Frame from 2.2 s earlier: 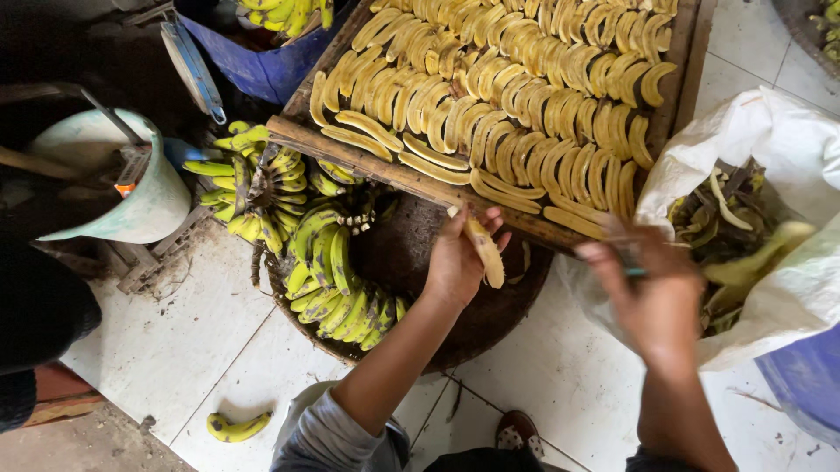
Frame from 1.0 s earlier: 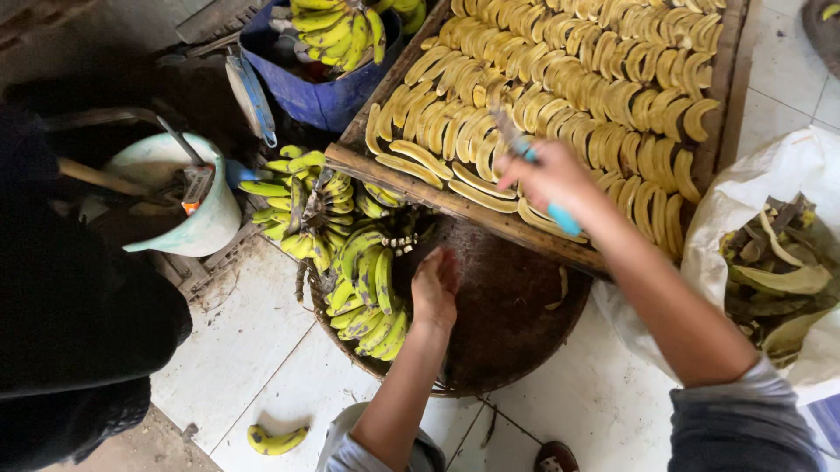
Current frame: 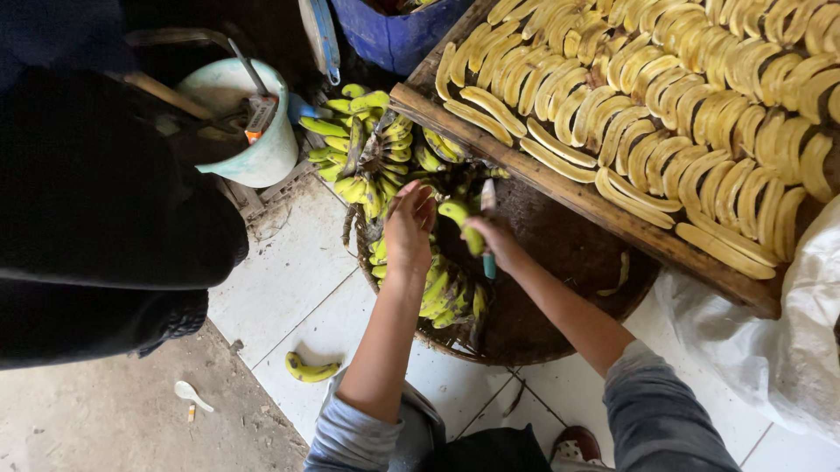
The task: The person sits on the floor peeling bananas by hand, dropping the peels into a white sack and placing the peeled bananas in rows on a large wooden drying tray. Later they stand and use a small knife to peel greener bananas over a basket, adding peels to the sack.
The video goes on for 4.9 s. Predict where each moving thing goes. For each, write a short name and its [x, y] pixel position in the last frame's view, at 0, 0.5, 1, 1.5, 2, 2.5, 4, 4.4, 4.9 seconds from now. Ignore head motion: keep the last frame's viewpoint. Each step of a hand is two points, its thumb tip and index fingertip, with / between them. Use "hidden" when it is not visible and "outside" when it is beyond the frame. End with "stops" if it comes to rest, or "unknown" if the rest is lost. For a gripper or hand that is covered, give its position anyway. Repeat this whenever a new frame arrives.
small knife with teal handle: [488, 226] [530, 258] [524, 273] [516, 269] [816, 199] [773, 262] hidden [689, 308] [729, 300]
yellow-green banana: [463, 224] [500, 261] [489, 236] [495, 229] [527, 239] [571, 257] [592, 249] [612, 279] [573, 276]
left hand: [411, 192]/[416, 186] [485, 212]/[499, 224] [464, 207]/[484, 216] [475, 211]/[497, 220] [528, 210]/[532, 210] [581, 247]/[583, 223] [604, 267]/[598, 244] [620, 298]/[616, 267] [540, 232]/[571, 232]
right hand: [457, 214]/[456, 221] [498, 260]/[501, 248] [528, 283]/[532, 246] [514, 276]/[524, 246] [777, 250]/[802, 232] [732, 263]/[764, 242] outside [647, 307]/[674, 274] [702, 274]/[697, 270]

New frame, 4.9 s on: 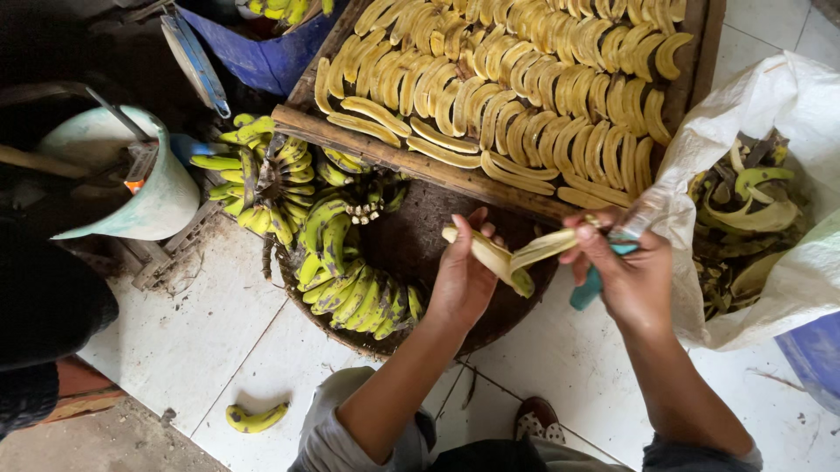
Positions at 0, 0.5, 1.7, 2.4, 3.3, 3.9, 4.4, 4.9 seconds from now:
small knife with teal handle: [617, 246] hidden [542, 252] [481, 277] [486, 184] [493, 195] [528, 191] [509, 206]
yellow-green banana: [491, 257] [480, 252] [492, 247] [471, 284] hidden hidden hidden hidden
green banana with blackened skin: hidden hidden hidden hidden [416, 315] [417, 302] [455, 193] [459, 212]
left hand: [452, 222]/[482, 217] [483, 231]/[474, 213] [464, 221]/[488, 211] [431, 225]/[444, 230] [403, 318]/[416, 276] [441, 280]/[446, 265] [460, 212]/[455, 208] [456, 229]/[429, 201]
right hand: [591, 229]/[587, 226] [652, 225]/[671, 207] [525, 248]/[530, 235] [469, 297]/[473, 286] [460, 173]/[446, 170] [473, 193]/[460, 192] [533, 195]/[534, 161] [507, 212]/[505, 182]

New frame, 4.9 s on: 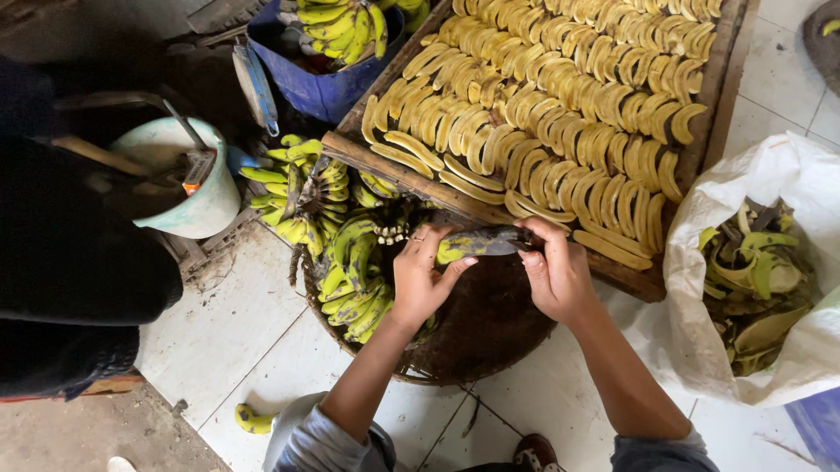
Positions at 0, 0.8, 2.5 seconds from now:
small knife with teal handle: [528, 241] [566, 242] hidden
green banana with blackened skin: [480, 243] [456, 224] [467, 228]
left hand: [475, 258]/[453, 229] [480, 249]/[473, 224] [466, 225]/[472, 216]
right hand: [525, 246]/[526, 219] [571, 210]/[554, 235] unknown

